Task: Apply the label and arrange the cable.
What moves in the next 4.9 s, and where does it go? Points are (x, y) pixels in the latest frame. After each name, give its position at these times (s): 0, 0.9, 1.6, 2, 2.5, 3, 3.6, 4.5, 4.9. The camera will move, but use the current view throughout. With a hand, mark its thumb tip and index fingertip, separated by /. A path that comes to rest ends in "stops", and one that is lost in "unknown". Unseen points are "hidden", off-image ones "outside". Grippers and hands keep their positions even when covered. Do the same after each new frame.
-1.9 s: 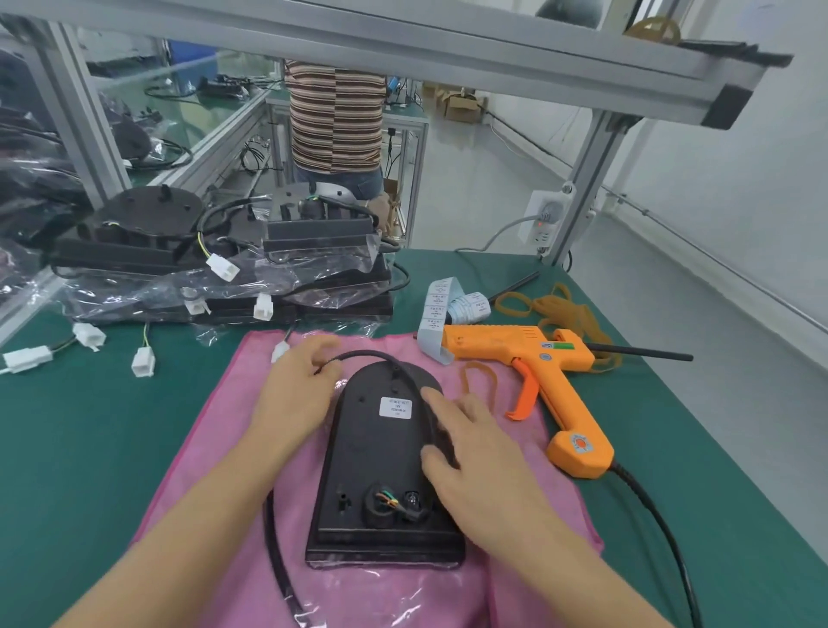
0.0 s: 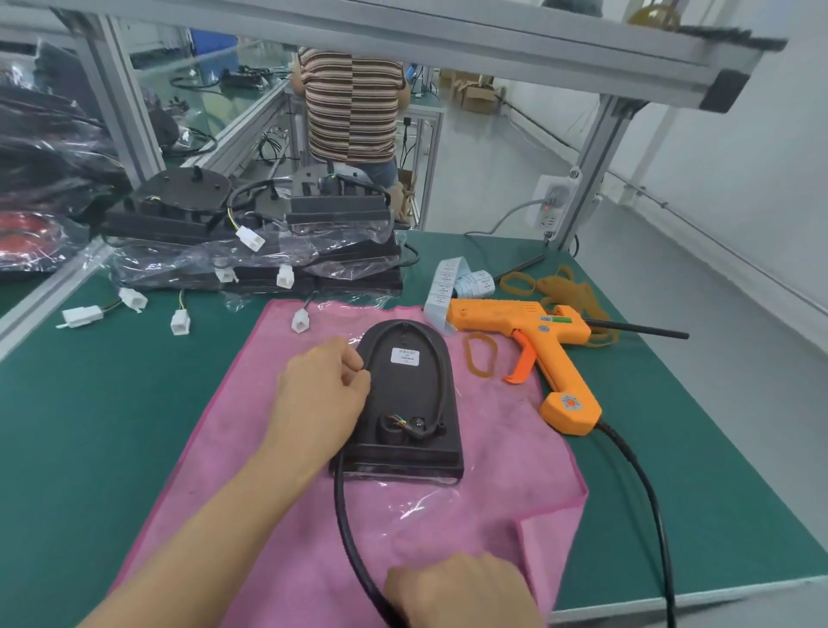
black device with attached cable: (402, 399) (421, 402) (420, 396) stops
tan rubber band: (480, 355) (480, 355) (480, 355) (480, 355) (480, 355) (480, 355) (465, 330) (436, 284) (447, 316)
left hand: (357, 370)/(362, 372) (378, 397)/(385, 366) (395, 461)/(405, 406) (390, 456)/(390, 432) (459, 466)/(450, 454) (452, 394)/(462, 373) (462, 423)/(475, 398) (427, 286)/(459, 273) (459, 283)/(473, 279)
right hand: (385, 571)/(402, 594) (513, 427)/(472, 393) (505, 483)/(461, 472) (490, 370)/(522, 314) (445, 367)/(449, 338) (445, 358)/(431, 345) (481, 328)/(485, 348) (445, 289)/(444, 307) (424, 329)/(426, 348)

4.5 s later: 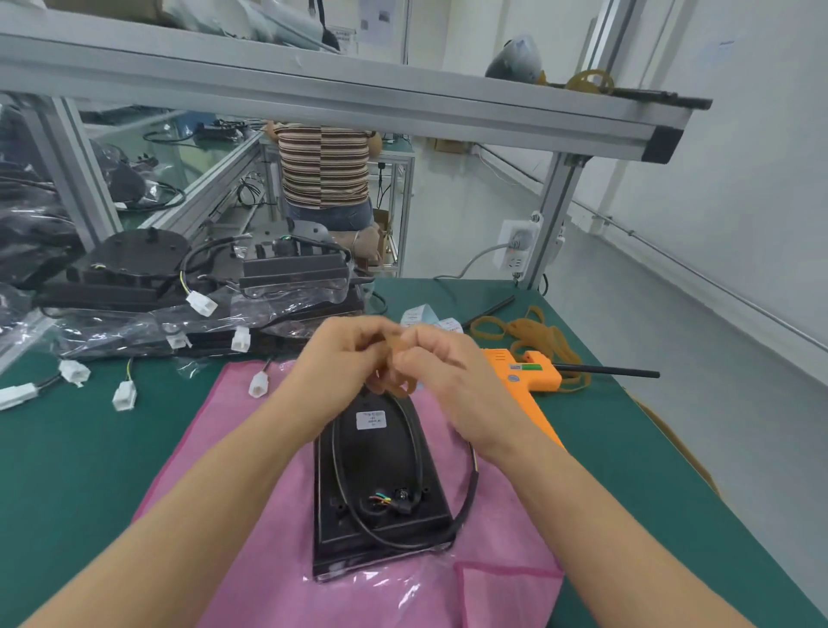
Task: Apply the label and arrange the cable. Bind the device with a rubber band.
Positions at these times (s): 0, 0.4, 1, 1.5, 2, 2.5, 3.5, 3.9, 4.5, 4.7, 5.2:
black device with attached cable: (378, 473) (378, 473) (379, 475) (380, 463) (373, 469) (368, 463) (360, 456) (364, 453) (352, 450) (356, 455) (362, 452)
tan rubber band: (393, 347) (407, 380) (408, 387) (420, 366) (410, 361) (336, 363) (342, 406) (373, 411) (366, 404) stops
tan rubber band: hidden hidden hidden hidden hidden hidden hidden hidden (527, 329) (532, 337) (483, 326)
left hand: (384, 351)/(415, 336) (415, 348)/(428, 343) (357, 412)/(349, 419) (368, 402)/(358, 370) (417, 355)/(401, 357) (285, 345)/(281, 330) (355, 455)/(343, 404) (364, 450)/(361, 396) (349, 427)/(354, 409) (348, 416)/(318, 386) (357, 413)/(309, 416)
right hand: (396, 361)/(396, 380) (380, 399)/(383, 419) (364, 410)/(409, 416) (371, 390)/(387, 387) (371, 410)/(387, 389) (372, 407)/(357, 364) (361, 416)/(366, 344) (365, 401)/(364, 385) (535, 319)/(540, 327) (535, 333)/(552, 350) (489, 309)/(499, 338)

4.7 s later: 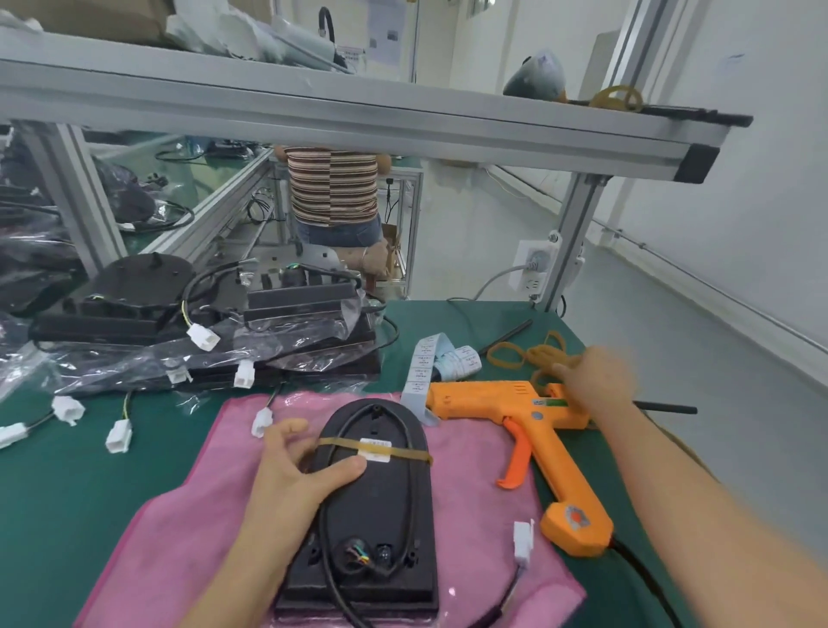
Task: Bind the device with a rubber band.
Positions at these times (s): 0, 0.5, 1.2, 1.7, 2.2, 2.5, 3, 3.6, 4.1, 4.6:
black device with attached cable: (366, 508) (374, 505) (368, 568) (368, 568) (373, 517) (370, 528) (371, 518) (373, 512) (356, 458) (354, 448)
tan rubber band: (554, 366) (507, 364) (423, 520) (430, 544) (502, 582) outside (447, 510) (451, 522) (439, 503) (439, 480)
left hand: (358, 463)/(325, 429) (368, 460)/(315, 465) (412, 483)/(444, 459) (430, 498)/(426, 505) outside (415, 603)/(412, 596) (409, 575)/(404, 570) (365, 522)/(360, 489) (333, 484)/(317, 437) (353, 593)/(319, 424)
right hand: (556, 363)/(576, 382) (512, 344)/(524, 378) (412, 507)/(361, 483) (388, 514)/(362, 517) (477, 516)/(411, 558) (429, 623)/outside (405, 505)/(414, 524) (406, 521)/(408, 540) (391, 491)/(369, 479) (403, 458)/(382, 486)

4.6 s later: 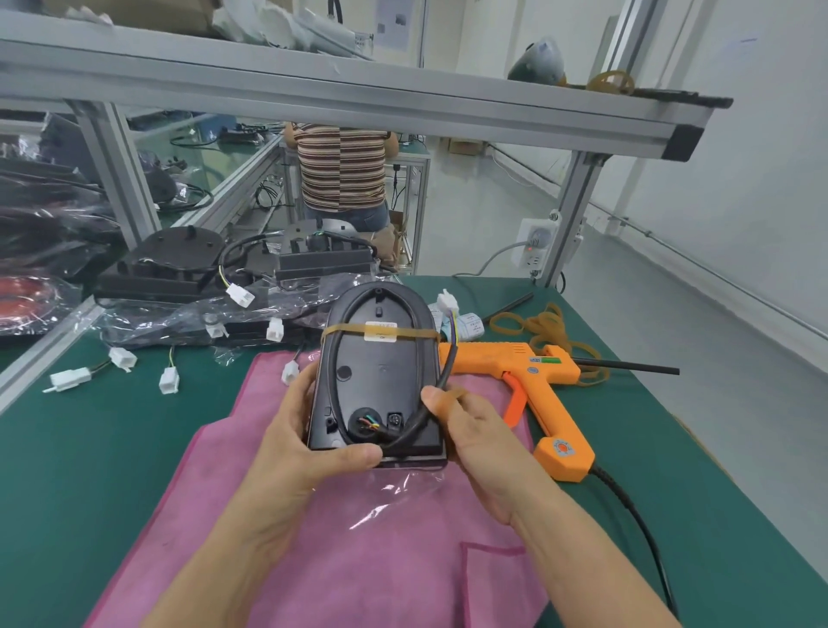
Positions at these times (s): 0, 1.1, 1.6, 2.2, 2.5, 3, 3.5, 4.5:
black device with attached cable: (378, 375) (400, 342) (433, 345) (426, 426) (426, 403) (399, 418) (362, 435) (370, 420)
tan rubber band: (448, 405) (439, 392) (420, 394) (421, 411) (430, 376) (413, 419) (383, 424) (408, 414)
left hand: (381, 472)/(349, 357) (432, 423)/(414, 438) (382, 449)/(394, 446) (331, 441)/(349, 438) (341, 481)/(361, 458) (323, 484)/(345, 467) (347, 429)/(334, 394) (365, 404)/(344, 390)
right hand: (418, 387)/(400, 411) (398, 386)/(405, 381) (451, 375)/(437, 379) (483, 443)/(488, 441) (471, 422)/(455, 402) (443, 425)/(425, 416) (423, 392)/(398, 433) (435, 369)/(454, 407)

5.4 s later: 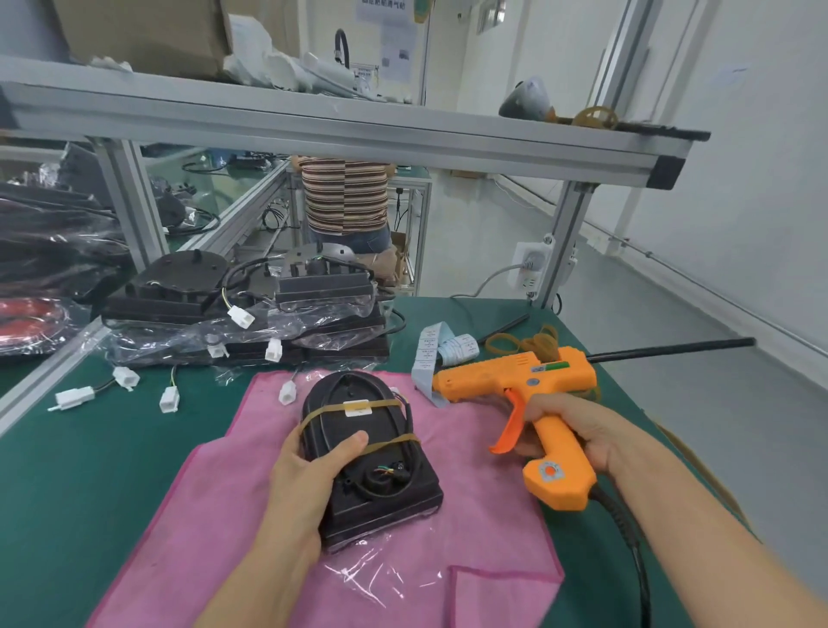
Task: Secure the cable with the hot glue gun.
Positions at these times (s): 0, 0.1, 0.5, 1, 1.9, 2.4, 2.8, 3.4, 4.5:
black device with attached cable: (369, 454) (368, 455) (369, 455) (345, 435) stops
orange hot glue gun: (530, 379) (538, 374) (536, 336) (510, 344) (470, 351) (459, 345) (452, 340) stops
left hand: (370, 438)/(348, 413) (370, 438)/(348, 413) (372, 436)/(350, 414) (344, 423)/(331, 413) (336, 417)/(331, 411) (337, 419)/(333, 415) stops
right hand: (518, 429)/(511, 419) (528, 424)/(509, 407) (537, 392)/(503, 371) (513, 391)/(481, 385) (492, 397)/(468, 402) (479, 383)/(462, 396) (474, 381)/(461, 391) (475, 380)/(464, 387) (487, 385)/(471, 392)

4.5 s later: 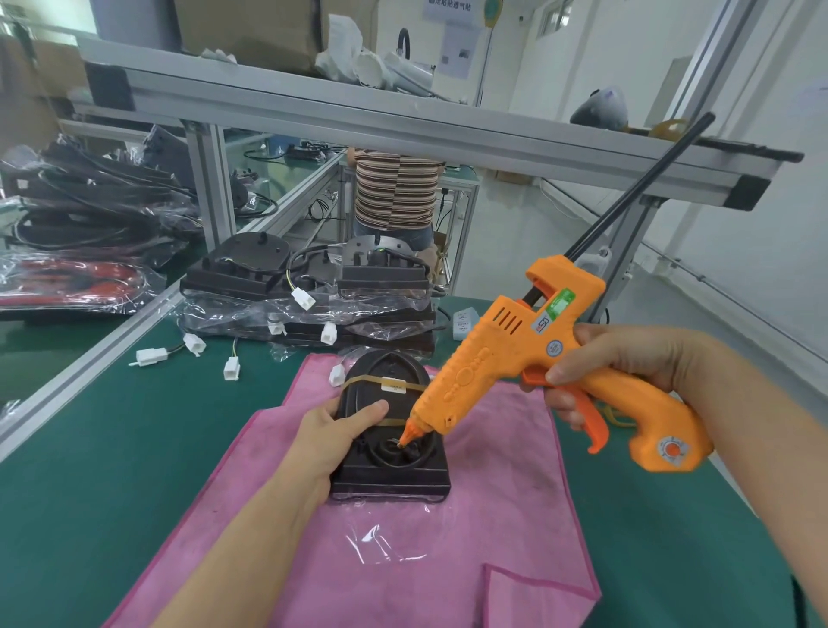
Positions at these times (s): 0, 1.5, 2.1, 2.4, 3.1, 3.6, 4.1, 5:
right hand: (548, 389)/(527, 395) (538, 393)/(519, 396) (534, 394)/(513, 396) (536, 395)/(515, 395) (545, 403)/(529, 392) (532, 399)/(511, 390) (536, 396)/(517, 391) (539, 399)/(521, 396)

